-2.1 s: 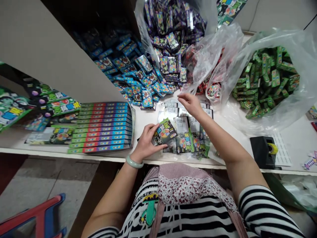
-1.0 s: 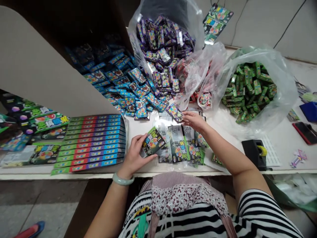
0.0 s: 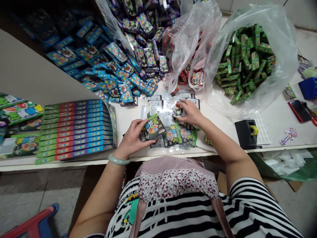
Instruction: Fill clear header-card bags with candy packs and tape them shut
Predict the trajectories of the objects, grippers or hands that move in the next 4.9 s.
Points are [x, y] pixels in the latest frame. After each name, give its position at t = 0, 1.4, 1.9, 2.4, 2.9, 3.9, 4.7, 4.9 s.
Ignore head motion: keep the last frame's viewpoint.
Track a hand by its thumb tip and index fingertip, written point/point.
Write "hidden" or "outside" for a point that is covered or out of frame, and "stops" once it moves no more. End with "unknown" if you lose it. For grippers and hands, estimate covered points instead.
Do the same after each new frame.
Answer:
clear bag with green-black header card: [153, 128] [138, 126] [142, 126] [154, 130] [161, 133] [164, 145] [160, 148] [158, 149]
blue candy pack: [148, 88] [145, 85] [185, 110] [180, 120] [175, 130] hidden hidden hidden
left hand: [154, 140]/[149, 118] [143, 138]/[130, 118] [147, 139]/[136, 118] [155, 143]/[150, 121] [160, 146]/[158, 124] [159, 141]/[155, 125] [153, 142]/[151, 133] [146, 135]/[147, 135]
right hand: [179, 119]/[176, 104] [151, 87]/[150, 84] [181, 115]/[180, 111] [183, 129]/[178, 113] [179, 138]/[169, 124] [171, 134]/[162, 131] [169, 133]/[166, 134] [166, 132]/[165, 129]

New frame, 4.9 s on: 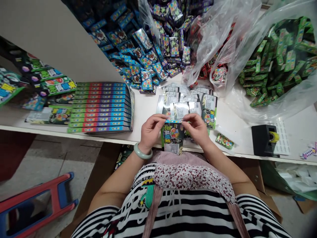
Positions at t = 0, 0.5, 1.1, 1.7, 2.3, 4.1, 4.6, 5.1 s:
clear bag with green-black header card: [173, 137] [170, 136] [169, 138] [169, 136] [170, 137] [172, 129] stops
left hand: [164, 122]/[164, 122] [169, 119]/[165, 120] [165, 122]/[162, 125] [159, 123]/[162, 124] [165, 128]/[167, 124] [167, 120]/[163, 115] unknown
right hand: [183, 122]/[182, 119] [174, 120]/[179, 120] [176, 126]/[174, 128] [177, 130]/[174, 128] [179, 127]/[179, 127] [235, 129]/[231, 125] [234, 124]/[230, 120] [232, 122]/[231, 121]

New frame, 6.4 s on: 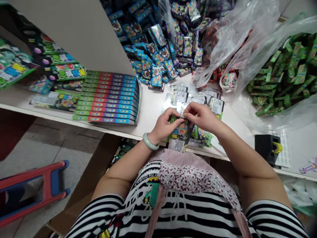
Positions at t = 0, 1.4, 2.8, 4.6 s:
clear bag with green-black header card: [179, 132] [132, 107] [88, 87] hidden
green-black lidded candy display box: [108, 98] [108, 98] [108, 98] [123, 101]
left hand: [184, 120]/[178, 118] [156, 147]/[160, 149] [80, 94]/[78, 90] [101, 109]/[93, 102]
right hand: [184, 115]/[186, 116] [142, 107]/[146, 103] [106, 91]/[90, 83] [135, 91]/[143, 84]

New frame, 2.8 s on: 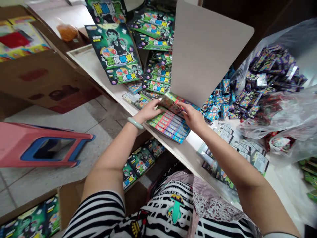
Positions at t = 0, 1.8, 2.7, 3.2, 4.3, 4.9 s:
green-black lidded candy display box: [171, 120] [182, 120] [187, 120] [186, 124] [185, 120] [186, 120]
left hand: [163, 106]/[160, 102] [167, 121]/[161, 112] [173, 98]/[169, 86] [168, 131]/[167, 123] [163, 140]/[161, 141] [165, 141]/[163, 144]
right hand: [183, 113]/[175, 104] [197, 118]/[200, 113] [207, 102]/[207, 93] [204, 142]/[201, 126] [202, 141]/[198, 133] [204, 141]/[200, 133]

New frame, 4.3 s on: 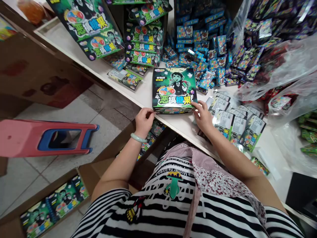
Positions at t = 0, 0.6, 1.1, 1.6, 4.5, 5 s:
piece of clear tape: hidden hidden hidden hidden outside [310, 213]
right hand: [194, 110]/[190, 103] [196, 110]/[192, 103] [196, 110]/[191, 103] [196, 110]/[191, 103] outside/[316, 218] [306, 215]/[306, 220]

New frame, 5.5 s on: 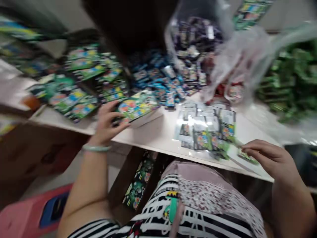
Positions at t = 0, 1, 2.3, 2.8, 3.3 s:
green-black lidded candy display box: [139, 108] [126, 107] [127, 103] [130, 105] [149, 125]
piece of clear tape: [239, 147] [126, 113] hidden hidden hidden
left hand: [129, 123]/[122, 117] [127, 119]/[123, 117] [127, 119]/[112, 99] [130, 122]/[112, 101] [122, 158]/[127, 145]
right hand: [245, 152]/[243, 152] [128, 111]/[131, 107] [133, 124]/[126, 106] [144, 126]/[136, 105] [158, 120]/[156, 122]

